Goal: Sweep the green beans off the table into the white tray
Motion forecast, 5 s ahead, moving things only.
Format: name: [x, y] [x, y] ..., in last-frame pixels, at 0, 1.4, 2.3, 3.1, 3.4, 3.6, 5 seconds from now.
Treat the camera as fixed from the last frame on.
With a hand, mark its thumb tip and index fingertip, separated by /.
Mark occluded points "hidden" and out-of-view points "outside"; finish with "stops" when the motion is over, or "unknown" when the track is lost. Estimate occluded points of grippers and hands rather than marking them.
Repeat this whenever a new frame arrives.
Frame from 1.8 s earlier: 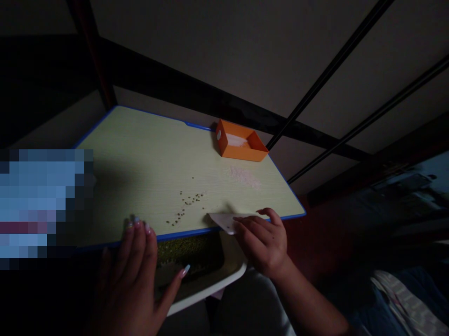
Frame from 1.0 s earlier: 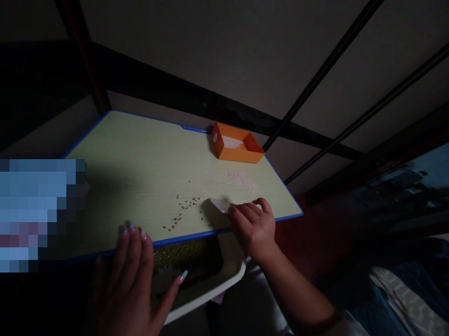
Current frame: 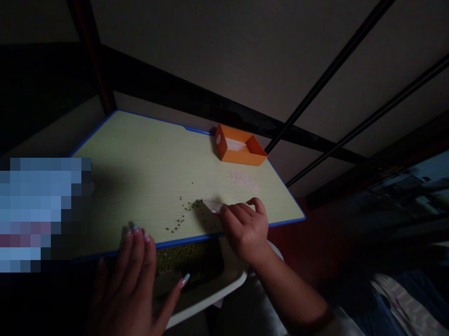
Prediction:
folded white paper: [216, 206] [213, 209] [210, 194] [219, 191] [214, 176] [223, 166] [216, 203]
right hand: [223, 211]/[219, 213] [220, 214]/[216, 216] [213, 198]/[215, 206] [220, 187]/[226, 197] [216, 177]/[218, 182] [227, 165]/[229, 170] [226, 202]/[225, 209]

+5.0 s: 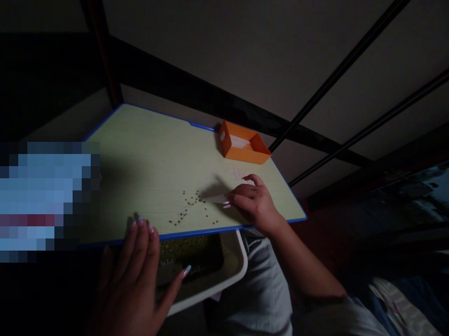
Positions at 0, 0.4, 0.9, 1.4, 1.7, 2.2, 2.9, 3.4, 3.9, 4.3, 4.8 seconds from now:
folded white paper: [219, 199] [217, 200] [218, 198] [216, 204] [218, 214] [216, 211] [215, 216] [176, 235] [178, 210] [211, 188] [181, 193]
scattered green beans: [190, 204] [190, 205] [189, 205] [189, 205] [188, 206] [188, 209] [185, 207] [187, 206] [191, 198] [193, 194] hidden
right hand: [228, 198]/[227, 205] [226, 199]/[225, 206] [225, 197]/[225, 202] [227, 204]/[226, 210] [229, 210]/[229, 216] [210, 190]/[212, 191] [210, 196]/[214, 201] [189, 247]/[188, 249] [181, 222]/[184, 221] [211, 186]/[215, 196] [186, 194]/[186, 197]

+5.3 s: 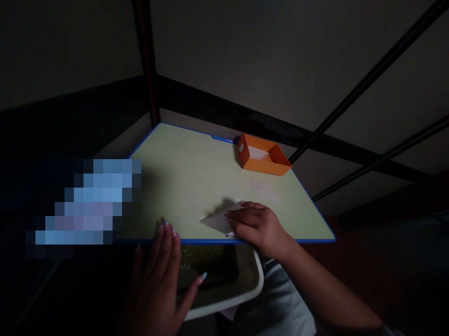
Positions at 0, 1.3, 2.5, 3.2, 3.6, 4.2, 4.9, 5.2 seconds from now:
folded white paper: [220, 220] [259, 219] [248, 217] [225, 218] [169, 218] [224, 210] [232, 219] [229, 212]
right hand: [232, 227]/[230, 231] [260, 198]/[263, 205] [246, 197]/[250, 202] [213, 195]/[210, 192] [136, 200]/[113, 188] [209, 185]/[210, 176] [226, 197]/[227, 192] [224, 190]/[229, 186]

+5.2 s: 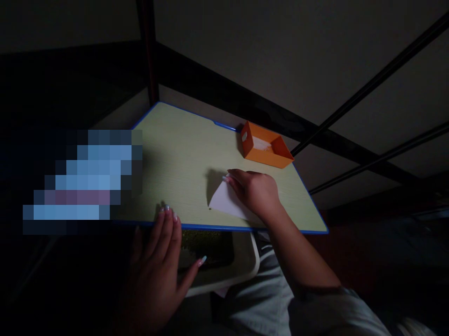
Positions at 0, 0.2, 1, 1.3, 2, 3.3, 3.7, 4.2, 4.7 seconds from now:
folded white paper: [229, 201] [228, 206] [232, 203] [234, 200] [226, 201] [233, 216] [213, 207] [242, 197] [262, 204]
left hand: [199, 259]/[180, 220] [198, 260]/[180, 219] [200, 261]/[180, 219] [200, 261]/[180, 219] [200, 259]/[180, 219] [195, 257]/[173, 220] [192, 256]/[172, 217] [192, 253]/[175, 218] [189, 254]/[175, 217]
right hand: [226, 178]/[230, 175] [223, 184]/[226, 179] [231, 181]/[231, 177] [234, 177]/[237, 173] [227, 180]/[231, 175] [239, 194]/[250, 208] [217, 183]/[227, 189] [248, 175]/[254, 182] [277, 211]/[276, 221]

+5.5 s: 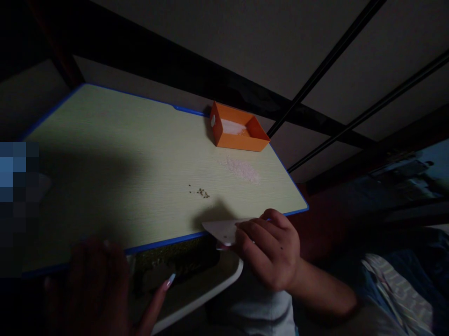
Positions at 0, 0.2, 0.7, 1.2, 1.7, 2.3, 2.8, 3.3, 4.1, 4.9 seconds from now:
folded white paper: [224, 230] [234, 206] [218, 220] [226, 198] [230, 199] [229, 183] [226, 205] [229, 211] [233, 216] [249, 221]
right hand: [235, 240]/[235, 240] [243, 210]/[249, 220] [226, 231]/[223, 231] [231, 204]/[233, 209] [239, 203]/[238, 207] [234, 184]/[237, 192] [237, 211]/[235, 214] [243, 217]/[241, 216] [244, 224]/[242, 227] [248, 197]/[255, 203]

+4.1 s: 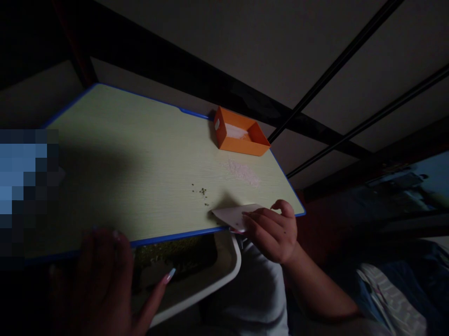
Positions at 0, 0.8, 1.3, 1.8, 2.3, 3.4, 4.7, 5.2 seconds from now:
folded white paper: [234, 216] [248, 220] [236, 224] [233, 220] [225, 205] [239, 193] [235, 203] [233, 202]
right hand: [244, 223]/[241, 226] [248, 198]/[255, 204] [229, 201]/[238, 207] [227, 198]/[236, 205] [222, 185]/[231, 189] [241, 168]/[245, 177] [232, 180]/[239, 186] [229, 179]/[236, 187]

